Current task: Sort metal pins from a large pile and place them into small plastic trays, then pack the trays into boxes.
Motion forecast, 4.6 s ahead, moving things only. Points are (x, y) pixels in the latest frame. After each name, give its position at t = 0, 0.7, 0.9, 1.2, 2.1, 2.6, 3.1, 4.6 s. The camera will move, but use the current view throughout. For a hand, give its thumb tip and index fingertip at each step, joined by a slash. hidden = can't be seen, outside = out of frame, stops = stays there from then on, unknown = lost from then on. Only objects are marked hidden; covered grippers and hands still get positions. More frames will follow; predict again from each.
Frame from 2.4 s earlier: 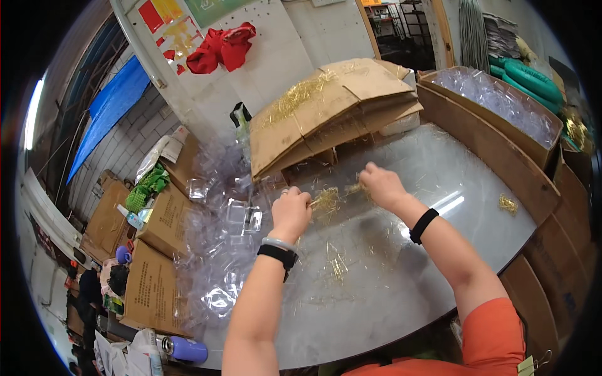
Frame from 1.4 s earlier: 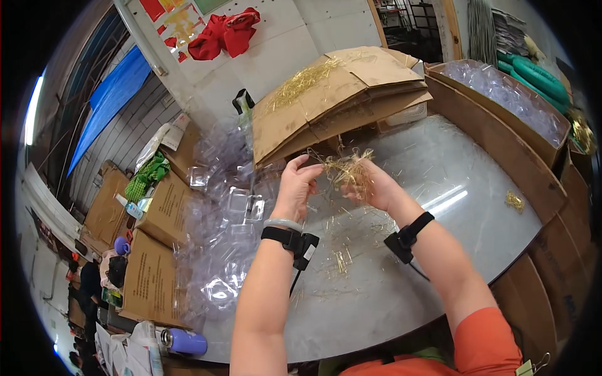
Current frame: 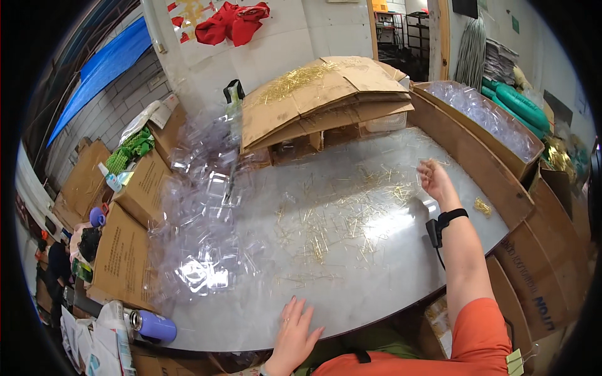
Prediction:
bunch of gold metal pins: (339, 230) (321, 240) (315, 278) (333, 298) (334, 303) (327, 304) (324, 310) (332, 303)
left hand: (324, 329)/(313, 307) (328, 317)/(314, 298) (321, 320)/(301, 300) (324, 323)/(293, 296) (326, 325)/(310, 293) (326, 327)/(311, 294) (336, 318)/(319, 290) (334, 313)/(315, 288)
right hand: (430, 161)/(421, 165) (312, 257)/(308, 235) (321, 297)/(312, 272) (347, 318)/(343, 285) (354, 299)/(362, 275) (344, 319)/(337, 291) (337, 313)/(330, 297) (360, 277)/(336, 272)

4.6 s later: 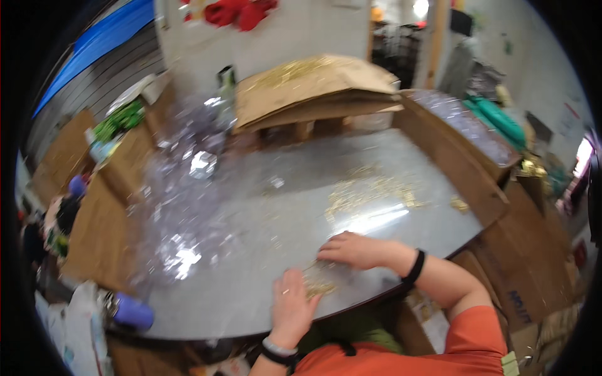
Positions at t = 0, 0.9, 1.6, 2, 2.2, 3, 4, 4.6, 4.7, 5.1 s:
bunch of gold metal pins: (319, 285) (320, 286) (316, 284) (319, 286) (306, 288) hidden (318, 291) (313, 290) (311, 292) (302, 297)
left hand: (318, 298)/(299, 272) (321, 296)/(309, 276) (319, 298)/(294, 271) (318, 309)/(304, 276) (315, 303)/(299, 277) (310, 301)/(286, 271) (322, 302)/(307, 276) (317, 306)/(301, 274) (317, 310)/(297, 272) (297, 312)/(286, 279)
right hand: (343, 262)/(320, 257) (318, 261)/(307, 254) (320, 274)/(307, 265) (335, 299)/(327, 270) (317, 294)/(319, 264) (292, 292)/(288, 274) (325, 299)/(316, 271) (313, 301)/(309, 270) (318, 305)/(308, 272) (315, 311)/(306, 281)

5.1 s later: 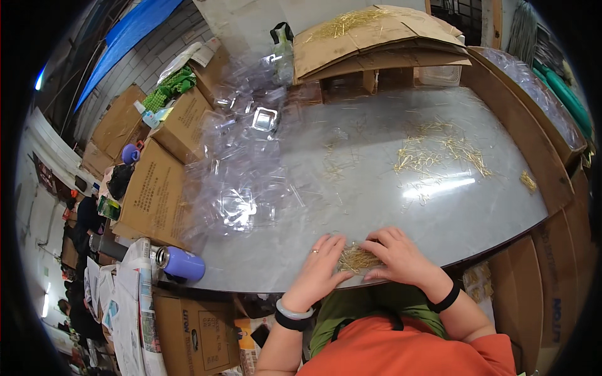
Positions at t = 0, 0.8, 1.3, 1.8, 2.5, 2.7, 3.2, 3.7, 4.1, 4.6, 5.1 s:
bunch of gold metal pins: (357, 258) (362, 259) (361, 259) (360, 259) (364, 257) (363, 257) (364, 252) (378, 250) (379, 252) (381, 252) (383, 249)
left hand: (348, 274)/(343, 237) (353, 268)/(351, 248) (348, 254)/(350, 241) (342, 260)/(342, 245) (353, 271)/(345, 246) (353, 265)/(351, 243) (352, 257)/(355, 239) (372, 271)/(366, 231) (376, 267)/(371, 234) (380, 267)/(370, 234) (385, 261)/(374, 235)
right hand: (367, 275)/(363, 242) (368, 269)/(363, 240) (372, 268)/(364, 247) (368, 270)/(361, 243) (370, 268)/(365, 244) (368, 268)/(361, 242) (369, 267)/(365, 236) (383, 268)/(385, 220) (387, 260)/(379, 226) (390, 247)/(381, 227) (393, 236)/(382, 226)

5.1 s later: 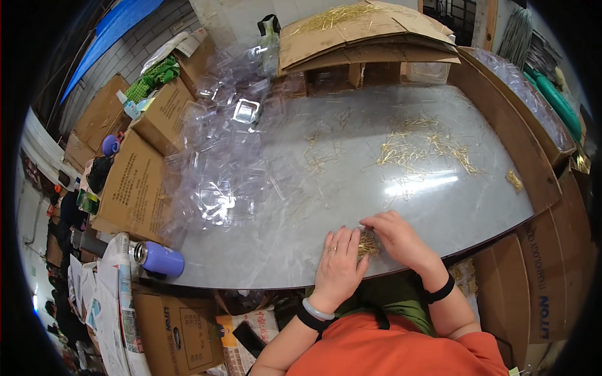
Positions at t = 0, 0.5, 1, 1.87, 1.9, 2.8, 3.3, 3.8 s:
bunch of gold metal pins: (366, 244) (365, 247) (367, 249) (364, 248) (364, 248) (345, 255) stops
left hand: (367, 256)/(357, 230) (365, 258)/(356, 228) (365, 260)/(359, 232) (363, 261)/(355, 235) (364, 262)/(354, 234) (340, 269)/(334, 239) (339, 274)/(330, 251) (344, 268)/(336, 252)
right hand: (376, 231)/(365, 220) (379, 232)/(370, 222) (388, 239)/(384, 235) (374, 262)/(367, 233) (376, 261)/(369, 232) (371, 262)/(357, 247) (370, 262)/(357, 247) (361, 269)/(354, 247)

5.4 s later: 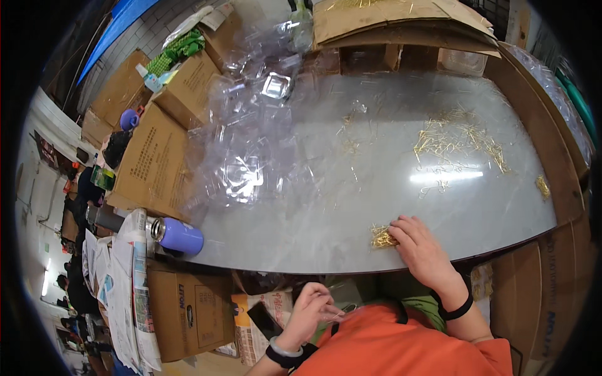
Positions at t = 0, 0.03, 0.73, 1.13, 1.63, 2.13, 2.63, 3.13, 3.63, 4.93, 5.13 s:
bunch of gold metal pins: (383, 237) (382, 237) (353, 304) (371, 246) (384, 241) (379, 242) (377, 240) (374, 246) (380, 241) stops
small clear plastic tray: (344, 298) (346, 298) (354, 303) (373, 241) (384, 241) (380, 241) (379, 241) (376, 246) (381, 244) stops
left hand: (326, 294)/(326, 290) (330, 296)/(330, 292) (339, 285)/(354, 283) (359, 227)/(359, 223) (384, 260)/(368, 231) (378, 256)/(368, 229) (380, 256)/(369, 226) (379, 256)/(369, 229) (382, 256)/(374, 231) (387, 258)/(369, 228) (388, 257)/(372, 228)
right hand: (401, 247)/(392, 229) (401, 247)/(392, 229) (371, 310)/(359, 298) (386, 250)/(380, 241) (395, 254)/(400, 215) (404, 240)/(402, 223) (394, 235)/(398, 217) (383, 250)/(384, 227) (386, 235)/(394, 225) (404, 236)/(406, 225) (396, 222)/(397, 217)

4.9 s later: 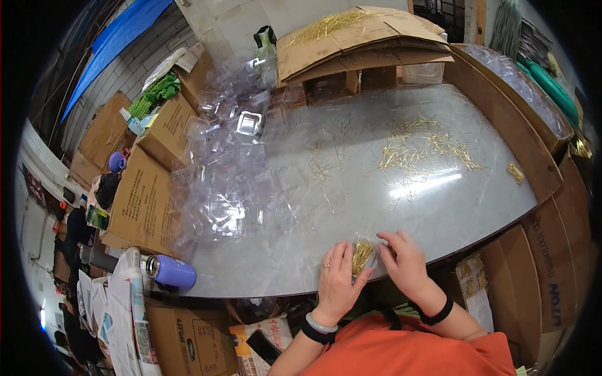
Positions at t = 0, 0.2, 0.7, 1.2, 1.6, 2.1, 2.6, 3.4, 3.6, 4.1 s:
bunch of gold metal pins: (361, 257) (362, 256) (360, 259) (363, 259) (364, 258) (361, 262) (352, 263) (349, 266) stops
small clear plastic tray: (363, 257) (363, 257) (360, 260) (362, 259) (364, 258) (360, 265) (352, 264) (349, 267) stops
left hand: (369, 269)/(348, 244) (370, 269)/(350, 244) (368, 272)/(351, 247) (365, 271)/(355, 253) (367, 272)/(354, 249) (373, 284)/(338, 242) (367, 277)/(332, 242) stops
right hand: (382, 247)/(382, 236) (373, 235)/(373, 231) (376, 262)/(374, 245) (371, 238)/(373, 233) (374, 243)/(376, 240) (363, 266)/(365, 237) (352, 277)/(351, 272) (354, 277)/(352, 267) (356, 280)/(356, 275) (356, 276)/(353, 269)

